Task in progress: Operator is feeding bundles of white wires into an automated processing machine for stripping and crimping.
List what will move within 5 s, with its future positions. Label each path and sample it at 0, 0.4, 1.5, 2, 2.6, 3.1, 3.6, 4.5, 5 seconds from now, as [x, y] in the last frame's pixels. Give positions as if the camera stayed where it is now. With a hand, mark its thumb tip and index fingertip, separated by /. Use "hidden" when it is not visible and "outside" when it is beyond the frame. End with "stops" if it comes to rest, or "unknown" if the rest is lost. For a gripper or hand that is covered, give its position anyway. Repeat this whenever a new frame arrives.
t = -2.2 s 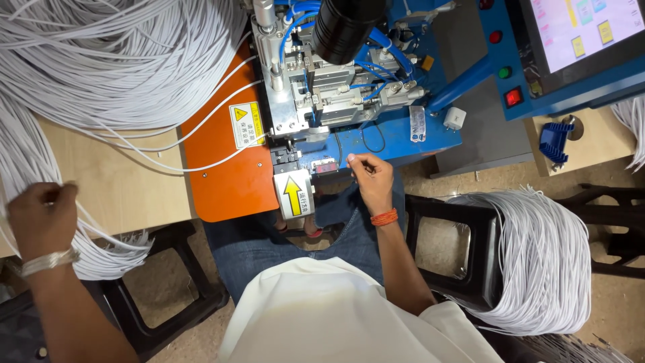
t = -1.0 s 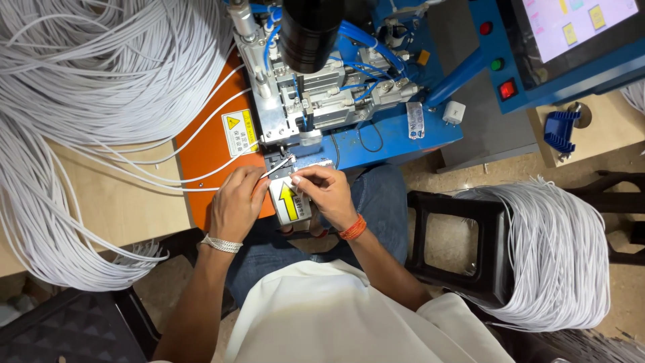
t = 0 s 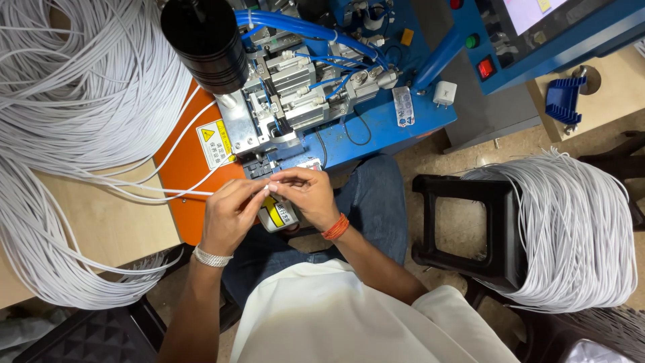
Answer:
white cable: [156, 189] [163, 189] [153, 215] [156, 200] [150, 197] [142, 197] [138, 203] [141, 208] [139, 210]
left hand: [266, 193]/[265, 183] [266, 188]/[264, 176] [246, 188]/[244, 189] [252, 179]/[248, 181] [253, 179]/[248, 180] [252, 179]/[249, 180] [254, 183]/[249, 184] stops
right hand: [277, 186]/[273, 178] [276, 183]/[271, 176] [366, 173]/[368, 170] [362, 179]/[396, 155] [363, 178]/[389, 153] [361, 173]/[386, 150] [359, 178]/[385, 153] stops

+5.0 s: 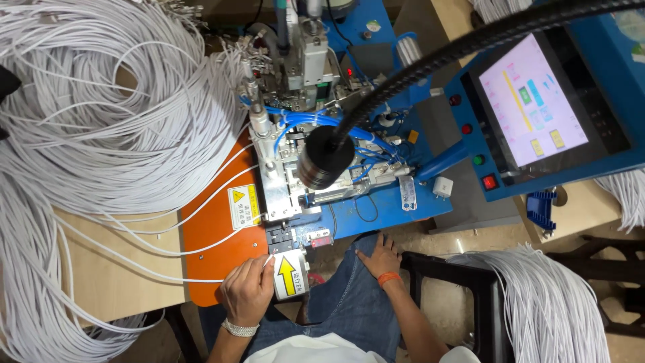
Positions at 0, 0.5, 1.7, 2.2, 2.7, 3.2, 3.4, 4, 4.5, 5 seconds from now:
white cable: [156, 275] [158, 271] [158, 267] [165, 279] [173, 286] [179, 289] [181, 291] stops
left hand: [270, 261]/[266, 260] [274, 258]/[270, 256] [278, 256]/[273, 252] [282, 272]/[278, 266] [291, 282]/[285, 274] [295, 281]/[289, 277] stops
right hand: [356, 253]/[382, 231] [360, 253]/[385, 229] [373, 42]/[377, 32] [369, 47]/[375, 37] [385, 92]/[391, 82] [393, 102]/[401, 92] [392, 102]/[400, 92] [388, 106]/[398, 96] [382, 110]/[393, 101] [377, 109]/[390, 101]

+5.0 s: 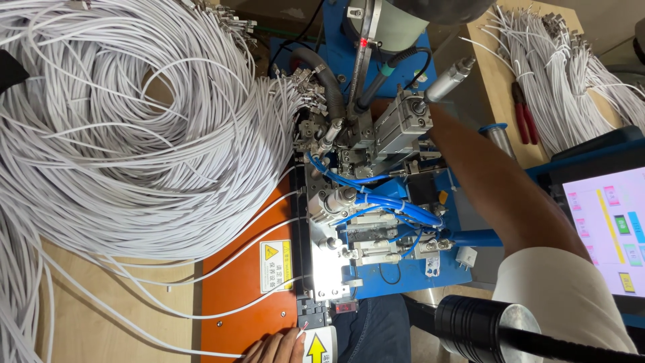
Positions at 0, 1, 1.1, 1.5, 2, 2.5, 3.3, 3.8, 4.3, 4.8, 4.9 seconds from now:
white cable: [163, 346] [166, 344] [166, 344] [165, 342] [166, 340] [166, 334] [153, 338] [153, 330] [157, 355] outside outside
left hand: [300, 342]/[292, 333] [300, 340]/[293, 330] [300, 341]/[293, 330] [301, 339]/[294, 328] [302, 335]/[295, 326] [299, 330]/[292, 321] [295, 334]/[287, 321] [297, 325]/[292, 312] [293, 339]/[289, 329] outside/[239, 343] [246, 362]/[248, 342]
right hand: [412, 164]/[425, 156] [403, 158]/[417, 152] [402, 158]/[417, 152] [400, 157]/[416, 153] [399, 156]/[417, 152] [388, 84]/[407, 88] [487, 100]/[491, 92] outside [604, 261]/[600, 235] outside/[540, 357] outside/[525, 346]

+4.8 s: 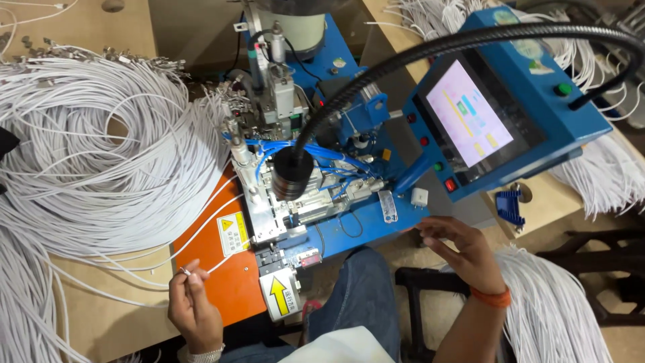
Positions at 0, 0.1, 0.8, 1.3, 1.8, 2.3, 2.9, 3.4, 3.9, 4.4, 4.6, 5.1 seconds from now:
white cable: [121, 299] [127, 301] [151, 308] [155, 304] [155, 296] [151, 299] [151, 307] [150, 306] [151, 308] [164, 264] [168, 262] [172, 267]
left hand: [194, 276]/[199, 265] [204, 275]/[207, 265] [238, 269]/[238, 265] [240, 266]/[239, 262] [241, 263]/[240, 259] [240, 263]/[239, 258] [240, 269]/[239, 264] [240, 269]/[239, 264] [235, 272]/[234, 259] [272, 266]/[271, 256] [275, 269]/[274, 259] [270, 276]/[271, 267]
right hand: [426, 242]/[422, 220] [419, 236]/[416, 219] [397, 225]/[399, 208] [388, 213]/[394, 191] [399, 161]/[422, 134] [399, 155]/[423, 127] [355, 304]/[368, 305] [341, 307]/[346, 297] [336, 309]/[339, 293] [323, 275]/[323, 266] [306, 264]/[302, 255] [290, 264]/[284, 260]

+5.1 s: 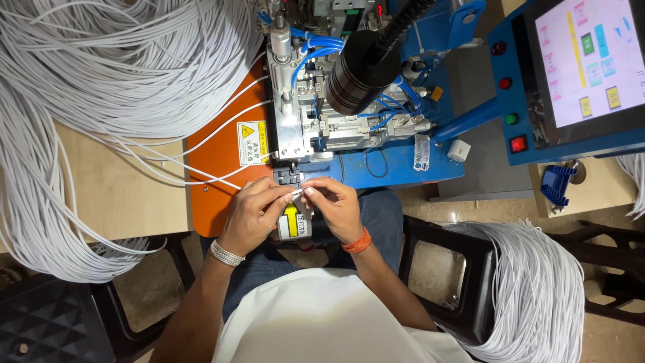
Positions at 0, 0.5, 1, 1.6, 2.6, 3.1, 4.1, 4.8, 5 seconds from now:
white cable: [181, 165] [181, 168] [182, 170] [185, 172] [187, 172] [188, 172] [180, 179] stops
left hand: [288, 199]/[290, 190] [286, 203]/[290, 196] [286, 189]/[287, 183] [290, 188]/[291, 179] [288, 190]/[296, 176] [287, 189]/[297, 175] [257, 191]/[264, 179] stops
right hand: [309, 191]/[303, 186] [304, 194]/[300, 192] [304, 185]/[301, 179] [311, 181]/[312, 174] [309, 177]/[306, 174] [308, 177]/[307, 173] [310, 174]/[309, 169] stops

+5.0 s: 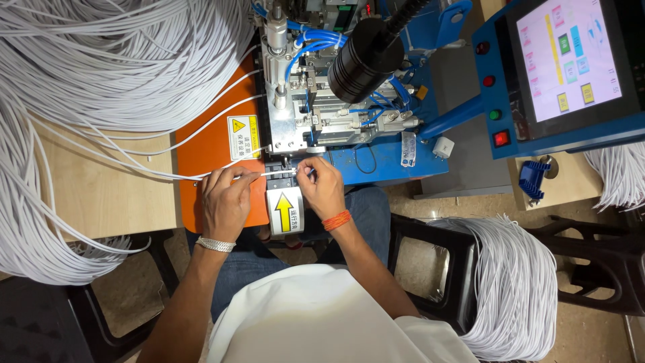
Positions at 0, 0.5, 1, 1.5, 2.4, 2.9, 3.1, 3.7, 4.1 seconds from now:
white cable: [166, 174] [168, 177] [168, 177] [167, 176] [154, 167] stops
white cable: hidden hidden hidden hidden [49, 170] [89, 188] [100, 202] [132, 209] [143, 212]
left hand: [248, 185]/[256, 175] [249, 184]/[257, 176] [248, 183]/[257, 175] [244, 184]/[251, 176] [86, 208]/[53, 198] [114, 214]/[97, 225] [131, 244]/[124, 259] [174, 255]/[176, 259] [154, 216]/[165, 215]
right hand: [300, 168]/[302, 165] [303, 170]/[302, 167] [299, 168]/[302, 166] [310, 169]/[309, 168] [351, 178]/[350, 177] [351, 182]/[349, 181] [351, 184]/[349, 183] [335, 193]/[334, 191] [324, 200]/[323, 196]

